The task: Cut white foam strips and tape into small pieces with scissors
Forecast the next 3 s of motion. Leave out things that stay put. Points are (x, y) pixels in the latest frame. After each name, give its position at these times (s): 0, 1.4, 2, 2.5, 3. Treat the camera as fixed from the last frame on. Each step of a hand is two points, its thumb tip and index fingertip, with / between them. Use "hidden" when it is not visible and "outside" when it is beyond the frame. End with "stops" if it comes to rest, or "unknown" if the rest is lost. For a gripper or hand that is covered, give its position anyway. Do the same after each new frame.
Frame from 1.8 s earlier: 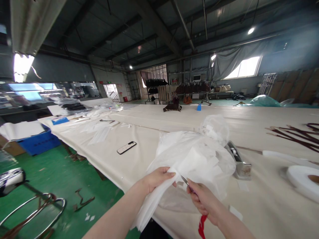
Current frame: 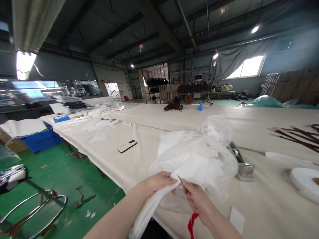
bundle of white foam strips: (156, 199) (154, 201) (149, 203) stops
left hand: (178, 182)/(180, 186) (174, 181)/(177, 187) (175, 183)/(178, 190) (176, 188)/(175, 194) (173, 188)/(173, 192)

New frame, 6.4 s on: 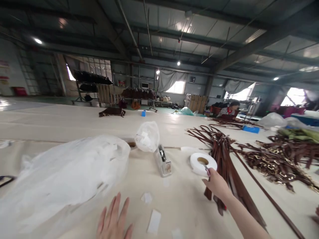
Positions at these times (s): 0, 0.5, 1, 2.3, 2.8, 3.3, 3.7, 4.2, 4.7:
thread snips with red ribbon: (207, 171) (199, 159) (242, 172) hidden outside outside outside outside (156, 221)
roll of white tape: (202, 163) (204, 160) (221, 168) (184, 180) outside outside (127, 226) (127, 228) (136, 232)
right hand: (205, 182)/(208, 180) (201, 168)/(199, 163) (232, 189)/(230, 173) (218, 218)/(196, 183) unknown

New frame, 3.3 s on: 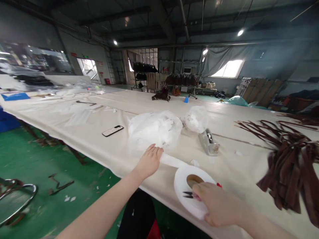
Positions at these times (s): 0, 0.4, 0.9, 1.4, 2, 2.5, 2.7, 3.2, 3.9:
thread snips with red ribbon: (191, 195) (180, 176) (184, 176) (207, 174) (235, 175) (221, 181) (235, 161) (257, 144) (293, 171)
roll of white tape: (195, 189) (183, 170) (182, 171) (192, 175) stops
left hand: (156, 158)/(163, 154) (161, 184)/(156, 178) (170, 191)/(167, 189) (169, 190)/(169, 178) (166, 174)/(162, 166) (164, 161)/(165, 158) (165, 158)/(164, 154) (168, 150)/(170, 151) (207, 121)/(210, 125)
right hand: (210, 218)/(199, 203) (189, 192)/(184, 182) (188, 195)/(185, 184) (206, 179)/(206, 179) (227, 174)/(233, 181) (221, 186)/(223, 186) (232, 168)/(233, 171) (245, 146)/(251, 151) (265, 162)/(281, 171)

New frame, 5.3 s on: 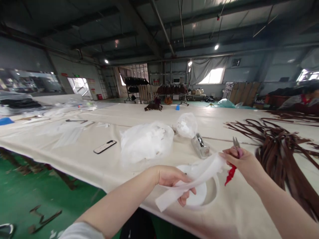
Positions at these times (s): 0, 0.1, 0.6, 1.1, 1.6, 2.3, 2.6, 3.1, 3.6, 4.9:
thread snips with red ribbon: (237, 147) (240, 158) (236, 169) (229, 170) (216, 191) (209, 189) (211, 186) (198, 189) (201, 197) (211, 180)
folded length of white tape: (189, 183) (196, 192) (205, 203) (207, 200) (184, 210) (183, 192) (182, 193) (170, 207) (163, 219) (185, 204)
left hand: (193, 183)/(196, 195) (190, 204)/(194, 216) (191, 206)/(194, 222) (196, 197)/(194, 191) (194, 183)/(199, 195) (177, 167)/(180, 168) (177, 165)/(179, 167) (185, 178)/(185, 186) (194, 193)/(193, 201) (186, 219)/(188, 229)
right hand: (219, 154)/(236, 158) (224, 163)/(241, 167) (224, 173)/(239, 177) (217, 178)/(229, 180) (215, 182)/(218, 201) (207, 182)/(209, 200) (208, 181)/(213, 201) (200, 189)/(204, 212) (199, 190)/(203, 210) (198, 187)/(210, 190)

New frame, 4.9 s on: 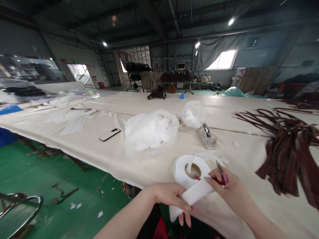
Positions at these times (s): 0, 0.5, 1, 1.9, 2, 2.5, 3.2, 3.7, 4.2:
thread snips with red ribbon: (221, 172) (181, 131) (164, 122) (152, 167) (151, 167) (147, 165) (143, 150) (177, 160) (224, 167)
folded length of white tape: (193, 195) (153, 166) (145, 152) (144, 161) (144, 161) (143, 160) (136, 161) (165, 176) (209, 180)
left hand: (195, 211)/(195, 218) (144, 174)/(150, 182) (142, 158)/(141, 166) (143, 162)/(146, 169) (143, 161)/(147, 168) (143, 161)/(146, 169) (142, 154)/(143, 161) (171, 168)/(169, 169) (213, 179)/(208, 182)
right hand: (206, 179)/(220, 182) (175, 137)/(182, 136) (160, 125)/(164, 129) (148, 162)/(153, 173) (147, 162)/(152, 173) (144, 160)/(151, 170) (142, 148)/(145, 156) (170, 166)/(178, 167) (214, 170)/(222, 174)

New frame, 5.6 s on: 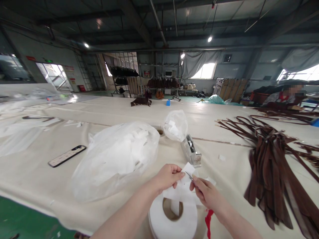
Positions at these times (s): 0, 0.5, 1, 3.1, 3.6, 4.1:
thread snips with red ribbon: (192, 179) (191, 176) (188, 173) hidden (223, 226) (177, 224)
left hand: (188, 174)/(184, 178) (190, 174)/(187, 177) (190, 173)/(187, 176) (137, 157)/(140, 147) (175, 196)/(171, 180) (138, 198)/(145, 196)

